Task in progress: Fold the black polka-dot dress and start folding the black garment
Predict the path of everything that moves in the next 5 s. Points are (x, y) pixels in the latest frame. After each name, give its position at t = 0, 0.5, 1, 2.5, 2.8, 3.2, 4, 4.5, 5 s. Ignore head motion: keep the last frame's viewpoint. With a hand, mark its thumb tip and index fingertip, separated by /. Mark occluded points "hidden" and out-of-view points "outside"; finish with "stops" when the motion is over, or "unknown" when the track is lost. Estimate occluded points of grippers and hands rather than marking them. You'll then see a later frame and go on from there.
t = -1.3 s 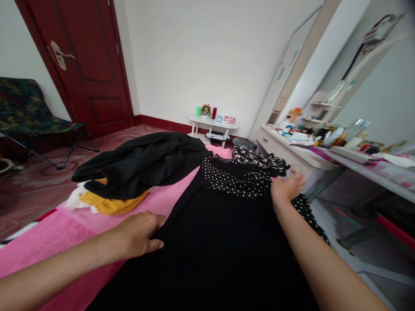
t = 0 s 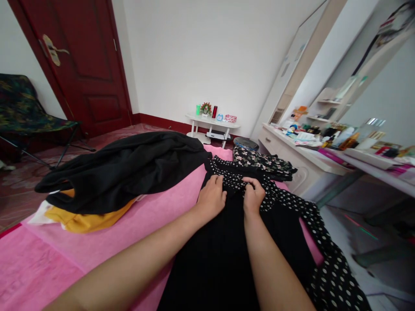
black dress with polka-dot sleeves: (233, 240) (232, 231) (236, 228) (224, 267) (223, 284) (228, 279) (246, 258) (249, 259) (230, 307)
left hand: (225, 192)/(224, 179) (226, 196)/(219, 182) (226, 196)/(218, 180) (204, 176)/(206, 170) (212, 184)/(212, 174) (229, 205)/(224, 191) (236, 210)/(231, 192) (237, 209)/(231, 193) (201, 174)/(213, 177)
right hand: (249, 185)/(244, 179) (231, 171)/(230, 169) (241, 170)/(244, 171) (210, 208)/(204, 198) (227, 285)/(200, 268) (229, 310)/(212, 306) (259, 193)/(261, 184) (329, 171)/(331, 169) (267, 226)/(254, 260)

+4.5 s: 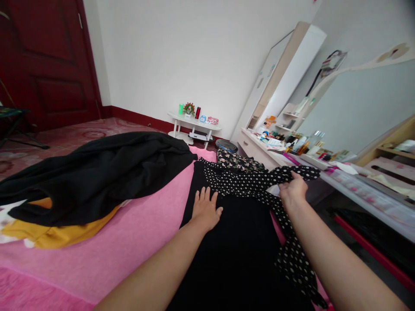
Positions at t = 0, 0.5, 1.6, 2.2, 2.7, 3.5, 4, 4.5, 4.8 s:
black dress with polka-dot sleeves: (232, 249) (228, 281) (227, 260) (230, 269) (226, 274) (223, 264) (221, 269) (221, 269) (220, 266)
left hand: (222, 207)/(217, 193) (190, 176)/(201, 179) (210, 187)/(210, 180) (208, 195)/(211, 184) (199, 231)/(205, 218) (203, 201)/(205, 195) (206, 244)/(199, 227) (200, 260)/(199, 265) (202, 233)/(208, 221)
right hand: (290, 172)/(291, 170) (252, 217)/(243, 244) (209, 239)/(201, 226) outside/(170, 310) (225, 208)/(233, 211) (220, 207)/(220, 191) (216, 234)/(208, 223) (222, 238)/(220, 241) (221, 225)/(222, 224)

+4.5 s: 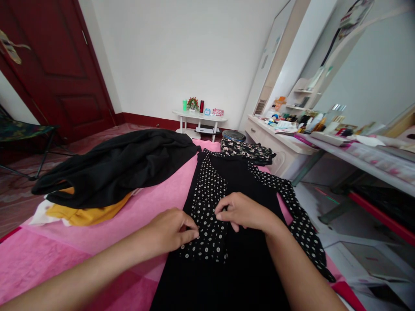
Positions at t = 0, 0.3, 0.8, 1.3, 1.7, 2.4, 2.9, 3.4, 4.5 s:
black dress with polka-dot sleeves: (218, 242) (220, 241) (221, 239) (221, 238) (219, 237) (224, 232) (220, 243) (226, 248) (230, 246)
left hand: (198, 234)/(198, 238) (202, 212)/(208, 202) (210, 200)/(217, 194) (217, 206)/(212, 187) (218, 206)/(214, 193) (211, 164)/(207, 158) (223, 205)/(220, 189) (224, 207)/(223, 194) (217, 191)/(220, 172)
right hand: (219, 215)/(218, 219) (220, 206)/(222, 206) (223, 195)/(223, 196) (232, 196)/(232, 198) (217, 195)/(216, 182) (217, 194)/(216, 181) (222, 194)/(221, 183) (296, 255)/(295, 237) (301, 266)/(302, 245)

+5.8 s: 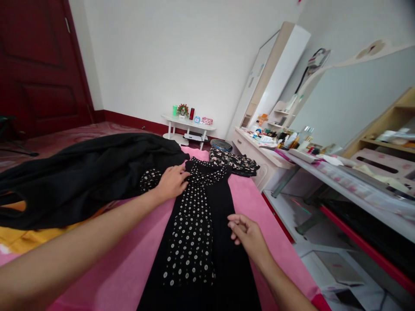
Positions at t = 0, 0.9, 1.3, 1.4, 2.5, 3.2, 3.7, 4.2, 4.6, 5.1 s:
black dress with polka-dot sleeves: (201, 255) (200, 236) (200, 255) (198, 258) (193, 257) (192, 255) (193, 257) (194, 257) (203, 281) (196, 257)
left hand: (186, 182)/(190, 174) (181, 169)/(182, 171) (186, 176)/(183, 171) (184, 176)/(182, 172) (157, 182)/(159, 182) (159, 190)/(158, 177) (137, 227)/(139, 216) (121, 145)/(126, 146) (215, 244)/(212, 242) (210, 194)/(208, 180)
right hand: (229, 222)/(228, 219) (213, 167)/(212, 165) (206, 176)/(207, 169) (207, 182)/(209, 173) (208, 201)/(214, 192) unknown

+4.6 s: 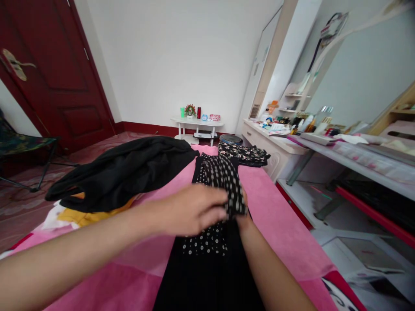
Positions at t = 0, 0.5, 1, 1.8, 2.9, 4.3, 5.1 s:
black dress with polka-dot sleeves: (209, 238) (211, 236) (215, 228) (216, 230) (213, 245) (211, 238) (214, 238)
left hand: (217, 212)/(215, 212) (218, 182)/(215, 170) (214, 187)/(220, 184) (210, 184)/(211, 180) (206, 187)/(212, 180) (240, 262)/(243, 240) (231, 234)/(230, 202)
right hand: (234, 183)/(231, 179) (229, 186)/(230, 178) (228, 167)/(228, 169) (227, 164)/(229, 164) (265, 217)/(256, 211) (261, 238)/(257, 237) (235, 218)/(234, 210)

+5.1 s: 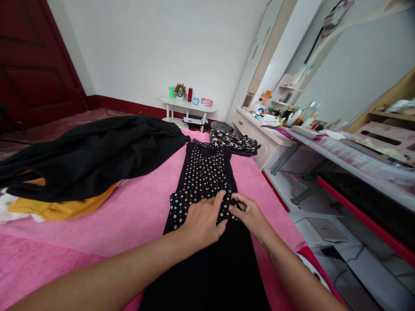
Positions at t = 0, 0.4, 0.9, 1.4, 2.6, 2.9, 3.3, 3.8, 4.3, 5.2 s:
black dress with polka-dot sleeves: (206, 225) (208, 224) (208, 223) (206, 226) (203, 228) (202, 229) (204, 226) (203, 227) (206, 228) (213, 171)
left hand: (223, 220)/(224, 190) (211, 210)/(221, 193) (214, 224)/(227, 196) (196, 206)/(198, 203) (195, 232)/(204, 212) (203, 205)/(208, 189) (204, 200)/(203, 196) (203, 198)/(206, 182) (150, 253)/(183, 236) (194, 151)/(192, 149)
right hand: (228, 205)/(227, 197) (236, 205)/(231, 202) (235, 213)/(230, 202) (220, 231)/(214, 207) (220, 224)/(213, 204) (224, 205)/(217, 195) (225, 202)/(222, 198) (220, 209)/(210, 207) (259, 252)/(242, 235) (240, 161)/(240, 162)

